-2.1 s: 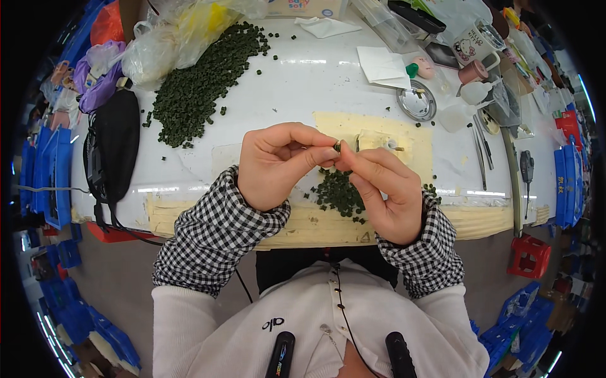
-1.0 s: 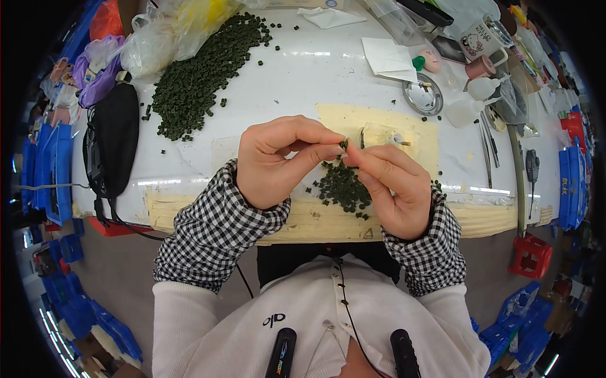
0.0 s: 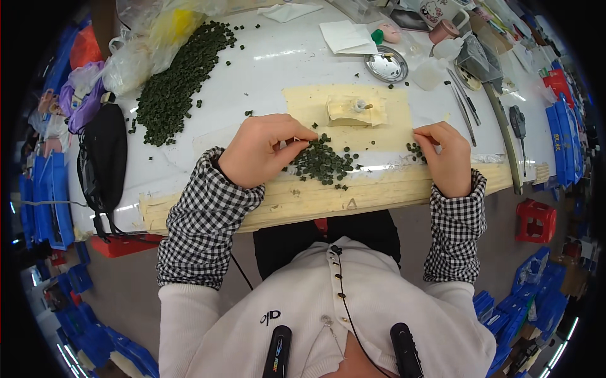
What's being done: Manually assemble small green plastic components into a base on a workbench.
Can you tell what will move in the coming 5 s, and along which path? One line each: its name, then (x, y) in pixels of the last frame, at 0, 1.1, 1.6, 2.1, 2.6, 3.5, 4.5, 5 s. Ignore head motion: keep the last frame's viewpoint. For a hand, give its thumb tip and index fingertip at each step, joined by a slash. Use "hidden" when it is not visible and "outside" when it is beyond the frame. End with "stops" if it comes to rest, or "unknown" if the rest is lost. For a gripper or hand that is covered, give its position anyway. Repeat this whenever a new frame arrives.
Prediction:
small green plastic base: hidden (331, 114) (336, 103) (343, 108) (342, 107) (332, 95) stops
small round green plastic piece: hidden (368, 128) (359, 106) (350, 107) (348, 105) (335, 95) stops
left hand: (300, 146)/(310, 138) (327, 122)/(327, 107) (325, 106)/(334, 92) (329, 118)/(333, 104) (331, 121)/(331, 103) (320, 108)/(322, 91) stops
right hand: (422, 136)/(424, 133) (377, 137)/(368, 118) (363, 118)/(355, 102) (354, 116)/(351, 101) (354, 114)/(347, 94) (349, 118)/(335, 84) (350, 121)/(332, 91) (358, 111)/(346, 84)

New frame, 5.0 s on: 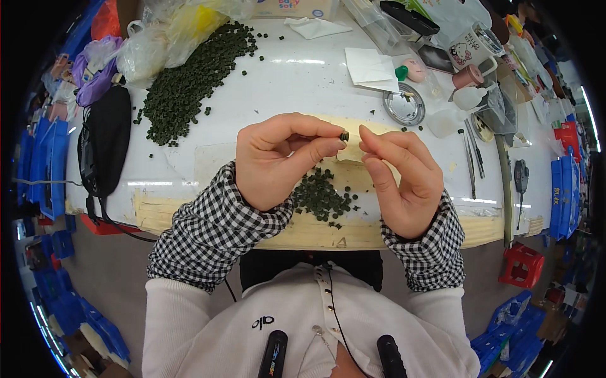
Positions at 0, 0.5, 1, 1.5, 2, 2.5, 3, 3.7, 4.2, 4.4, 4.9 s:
thin needle applicator: hidden (380, 149) (416, 141) (380, 154) (380, 152) (378, 153) (371, 143) hidden hidden hidden hidden
small green plastic base: (344, 137) (341, 133) (345, 138) (354, 156) (354, 157) (354, 156) (351, 151) (344, 139) stops
small round green plastic piece: (347, 137) (344, 133) (348, 138) (357, 157) (357, 157) (357, 156) (354, 151) (345, 139) stops
left hand: (329, 145)/(335, 132) (328, 143)/(333, 128) (331, 148)/(338, 134) (341, 164)/(350, 151) (339, 163)/(348, 150) (339, 163)/(348, 150) (333, 159)/(344, 147) (330, 151)/(338, 135) (328, 147)/(335, 131) (327, 148)/(337, 133) (326, 150)/(337, 136)
right hand: (369, 159)/(363, 131) (379, 156)/(385, 144) (424, 145)/(430, 137) (394, 146)/(390, 138) (399, 144)/(394, 135) (395, 145)/(389, 137) (375, 136)/(382, 132) (360, 168)/(348, 137) (364, 166)/(349, 134) (363, 168)/(349, 136) (360, 171)/(347, 141)

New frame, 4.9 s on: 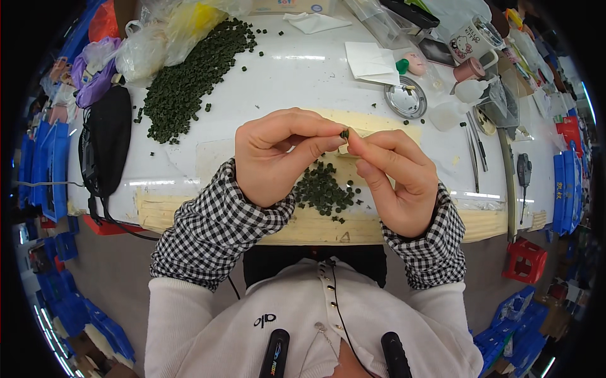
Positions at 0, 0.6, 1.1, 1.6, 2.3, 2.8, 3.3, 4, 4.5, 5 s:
small green plastic base: (345, 133) (309, 163) hidden hidden hidden hidden hidden hidden hidden hidden
small green plastic base: hidden hidden hidden hidden (354, 163) (349, 159) (349, 151) (345, 148) stops
small round green plastic piece: hidden hidden hidden hidden (366, 167) (356, 158) (353, 151) (348, 149) stops
left hand: (327, 143)/(338, 129) (298, 166)/(305, 159) (241, 132)/(242, 125) (267, 138)/(269, 127) (345, 170)/(349, 152) (339, 170)/(343, 151) (337, 160)/(342, 140) (333, 157)/(336, 143) (330, 155)/(335, 137) (329, 156)/(338, 142)
right hand: (362, 163)/(348, 134) (432, 185)/(434, 179) (419, 182)/(424, 179) (411, 192)/(407, 180) (372, 174)/(367, 157) (360, 165)/(359, 150) (359, 158)/(356, 144) (355, 165)/(354, 142) (353, 172)/(351, 144) (350, 175)/(349, 148)

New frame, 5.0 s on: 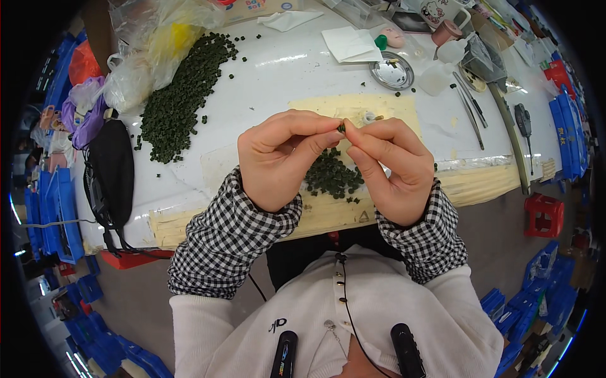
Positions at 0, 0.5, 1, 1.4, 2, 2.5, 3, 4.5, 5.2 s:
thin needle applicator: (377, 118) (377, 118) (370, 115) (386, 126) (369, 131) (379, 110) (373, 110) stops
small green plastic base: (341, 128) (338, 123) (344, 128) (349, 133) (350, 135) (349, 133) (339, 124) (337, 152) hidden
small round green plastic piece: (343, 128) (341, 123) (347, 128) (352, 133) (353, 135) (352, 133) (341, 124) (339, 152) hidden
right hand: (353, 151)/(346, 124) (379, 131)/(382, 105) (377, 123)/(380, 116) (399, 116)/(398, 108) (380, 118)/(377, 113) (389, 99)/(393, 98) (369, 140)/(360, 111) (431, 146)/(430, 137) (415, 156)/(419, 152)

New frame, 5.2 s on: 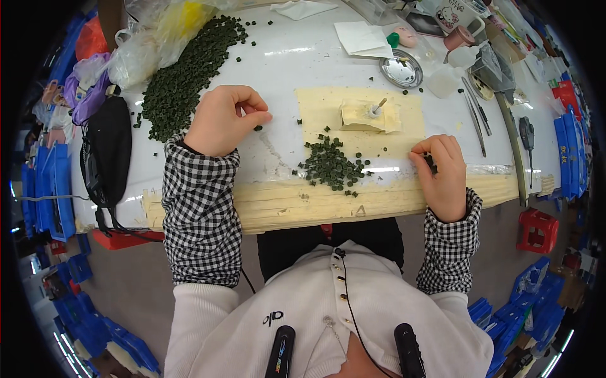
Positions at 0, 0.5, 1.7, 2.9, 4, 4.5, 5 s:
small green plastic base: hidden (315, 112) (350, 141) (346, 131) stops
small round green plastic piece: hidden (407, 146) (354, 141) (349, 132) stops
left hand: (263, 117)/(259, 113) (309, 115)/(307, 108) (338, 144)/(343, 134) (334, 139)/(339, 123) (337, 144)/(342, 133) (335, 141)/(340, 130) unknown
right hand: (418, 155)/(422, 151) (410, 152)/(405, 140) (359, 150)/(361, 138) (357, 157)/(352, 135) (359, 146)/(361, 135) (367, 138)/(373, 121) (384, 109)/(387, 103)

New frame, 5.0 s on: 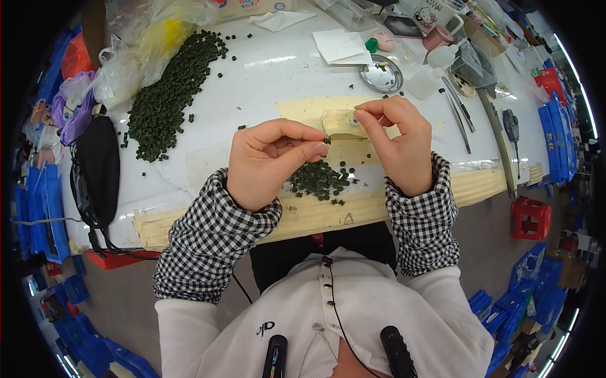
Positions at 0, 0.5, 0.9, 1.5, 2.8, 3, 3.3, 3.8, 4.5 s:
thin needle applicator: (356, 113) (349, 133) (345, 134) (358, 113) stops
right hand: (364, 117)/(367, 110) (363, 122)/(356, 120) (357, 123)/(353, 122) (366, 113)/(371, 103) (341, 160)/(331, 140) stops

